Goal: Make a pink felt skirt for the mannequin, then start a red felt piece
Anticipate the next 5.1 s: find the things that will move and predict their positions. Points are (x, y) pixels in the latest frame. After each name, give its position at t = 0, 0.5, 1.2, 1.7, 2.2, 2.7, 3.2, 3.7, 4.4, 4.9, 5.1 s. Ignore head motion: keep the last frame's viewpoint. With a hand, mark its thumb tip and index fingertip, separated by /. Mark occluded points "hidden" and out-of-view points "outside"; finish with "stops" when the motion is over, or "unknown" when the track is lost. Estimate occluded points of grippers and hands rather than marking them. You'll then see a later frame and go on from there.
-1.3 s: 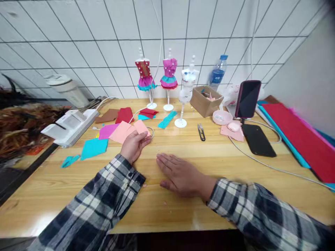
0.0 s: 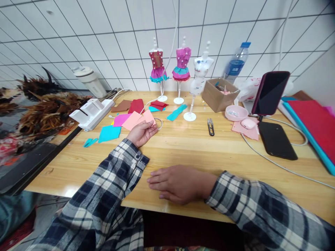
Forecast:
pink felt strip with zigzag edge: (149, 117) (151, 118) (151, 118) (153, 118) (151, 117) (151, 118) (151, 119) (182, 133) (187, 139) (185, 136) (185, 137)
left hand: (153, 123)/(153, 122) (155, 124)/(154, 122) (155, 124)/(156, 123) (158, 124)/(156, 123) (157, 123)/(155, 124) (157, 124)/(156, 123) (159, 125)/(158, 125) (190, 140)/(187, 138) (188, 140)/(185, 136) (185, 135)/(180, 135) (183, 133)/(181, 133)
right hand: (159, 199)/(150, 189) (178, 171)/(168, 170) (178, 193)/(166, 193) (180, 172)/(175, 175) (231, 75)/(228, 74) (227, 86)/(228, 83) (205, 131)/(202, 125) (180, 141)/(185, 132) (187, 139)/(183, 141) (191, 136)/(188, 134) (192, 134)/(189, 134)

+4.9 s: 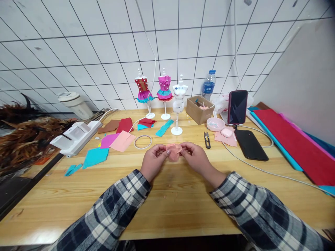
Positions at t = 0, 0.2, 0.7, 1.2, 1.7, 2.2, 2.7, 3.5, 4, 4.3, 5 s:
pink felt strip with zigzag edge: (174, 151) (174, 152) (176, 154) (176, 155) (176, 154) (176, 146) (179, 149) (188, 155) (186, 146) (185, 145) (186, 142)
left hand: (173, 151)/(169, 150) (171, 149)/(169, 148) (165, 145)/(172, 142) (170, 150)/(168, 146) (172, 154)/(168, 145) (160, 145)/(157, 142) (163, 148)/(157, 146) (168, 164)/(172, 154) (156, 154)/(159, 140) (160, 151)/(158, 140) (152, 149)/(152, 137)
right hand: (179, 151)/(176, 149) (179, 149)/(177, 149) (181, 147)/(177, 145) (187, 144)/(179, 142) (190, 142)/(182, 138) (196, 136)/(190, 134) (196, 136)/(190, 134) (201, 138)/(196, 138) (210, 132)/(207, 130) (212, 131)/(208, 129) (218, 128)/(214, 125)

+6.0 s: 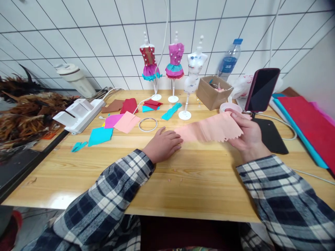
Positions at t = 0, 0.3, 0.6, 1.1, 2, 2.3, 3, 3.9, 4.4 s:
pink felt strip with zigzag edge: (208, 130) (197, 132) (193, 132) (189, 132) (172, 138) (169, 142) (169, 133) (174, 135) (174, 136)
black thread snips: hidden hidden hidden hidden hidden hidden (211, 127) (186, 142) (187, 142)
left hand: (181, 146)/(183, 143) (169, 143)/(164, 144) (165, 141)/(156, 140) (178, 133)/(177, 111) (169, 143)/(168, 144) (170, 140)/(170, 141) (168, 130)/(168, 124) (173, 136)/(174, 132) (174, 136)/(175, 133)
right hand: (230, 114)/(223, 113) (229, 119)/(223, 117) (228, 117)/(222, 116) (215, 123)/(206, 123) (212, 127)/(211, 127) (212, 132)/(210, 125) (208, 136)/(204, 129) (189, 139)/(189, 153) (189, 140)/(190, 153)

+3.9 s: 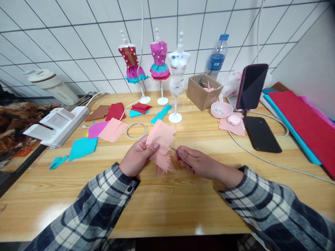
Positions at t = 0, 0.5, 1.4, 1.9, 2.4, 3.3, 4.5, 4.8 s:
pink felt strip with zigzag edge: (162, 144) (163, 144) (167, 147) (171, 152) (161, 151) (162, 151) (171, 154) (164, 151)
black thread snips: (175, 151) (176, 151) (186, 148) (191, 142) (182, 156) (179, 156) (190, 146) (186, 153)
left hand: (161, 145)/(163, 140) (161, 146)/(164, 141) (171, 157)/(169, 138) (173, 160)/(171, 162) (163, 146)/(162, 141) (165, 147)/(163, 140) (174, 164)/(173, 148) (163, 146)/(167, 144)
right hand: (177, 149)/(179, 162) (177, 151)/(181, 163) (173, 157)/(178, 157) (179, 147)/(184, 150) (178, 145)/(182, 166) (178, 146)/(184, 165) (176, 154)/(180, 155) (181, 143)/(178, 158)

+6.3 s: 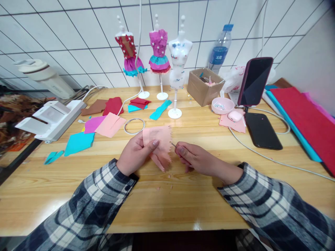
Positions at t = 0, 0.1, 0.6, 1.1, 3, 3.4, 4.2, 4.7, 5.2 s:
black thread snips: (174, 146) (174, 146) (174, 147) (177, 147) (177, 151) (175, 148) (176, 148) (184, 143) (184, 147)
left hand: (160, 141)/(160, 134) (160, 141)/(159, 133) (162, 141)/(161, 135) (158, 141)/(160, 137) (162, 145)/(165, 141) (162, 145)/(163, 134) (163, 145)/(164, 134) (165, 148)/(160, 127) (166, 149)/(159, 124)
right hand: (175, 145)/(181, 158) (176, 144)/(181, 158) (175, 146)/(181, 160) (179, 142)/(179, 158) (177, 148)/(181, 161) (176, 145)/(182, 160) (176, 145)/(183, 159) (176, 146)/(178, 153) (174, 157)/(173, 155)

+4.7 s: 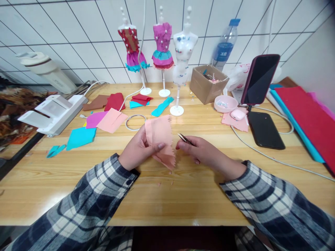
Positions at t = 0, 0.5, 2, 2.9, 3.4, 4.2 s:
pink felt strip with zigzag edge: (162, 139) (162, 139) (177, 146) (166, 146) (164, 147) (165, 150)
black thread snips: (185, 140) (186, 144) (200, 131) (180, 136) (177, 144) (178, 143)
left hand: (166, 144)/(162, 123) (168, 145)/(161, 120) (174, 167)/(182, 138) (166, 141)/(169, 131) (164, 140)/(168, 131) (169, 144)/(166, 132)
right hand: (178, 142)/(179, 150) (175, 153)/(174, 151) (183, 140)/(186, 130) (185, 134)/(181, 144) (179, 139)/(182, 155) (177, 140)/(182, 156)

